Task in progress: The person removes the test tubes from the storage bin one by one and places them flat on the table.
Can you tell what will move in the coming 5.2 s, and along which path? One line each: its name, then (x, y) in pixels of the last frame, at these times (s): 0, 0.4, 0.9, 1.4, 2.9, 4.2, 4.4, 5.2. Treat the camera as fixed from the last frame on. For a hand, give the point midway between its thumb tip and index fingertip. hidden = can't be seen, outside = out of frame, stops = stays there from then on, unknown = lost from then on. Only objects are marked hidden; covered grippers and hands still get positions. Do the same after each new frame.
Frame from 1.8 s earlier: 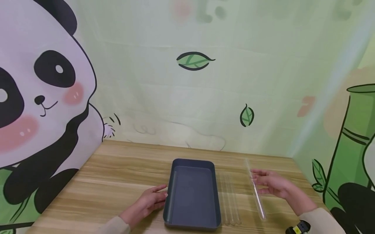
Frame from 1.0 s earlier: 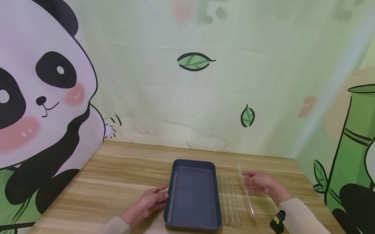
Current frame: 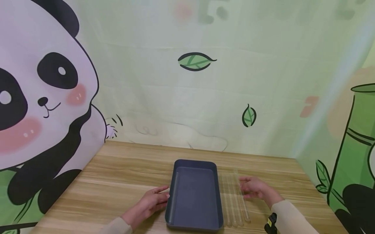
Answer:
right hand: (234, 178) (234, 180) (234, 180) (233, 180) (236, 169) (203, 172) (199, 171) (186, 174)

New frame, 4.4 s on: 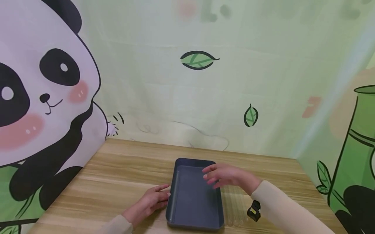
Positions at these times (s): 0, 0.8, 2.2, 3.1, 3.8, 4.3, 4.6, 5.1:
right hand: (200, 171) (187, 173) (177, 179) (175, 181) (173, 182) (175, 183) (175, 181) (178, 176)

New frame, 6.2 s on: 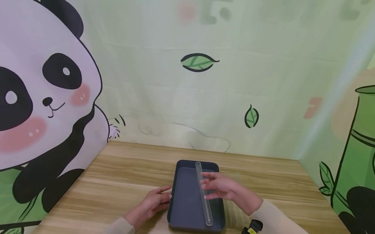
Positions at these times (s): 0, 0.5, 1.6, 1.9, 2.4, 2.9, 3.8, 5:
clear test tube: (204, 194) (213, 195) (238, 203) (243, 204) (250, 204) (253, 203) (253, 201) (249, 199)
right hand: (198, 175) (206, 176) (231, 184) (236, 185) (243, 186) (244, 185) (244, 183) (241, 182)

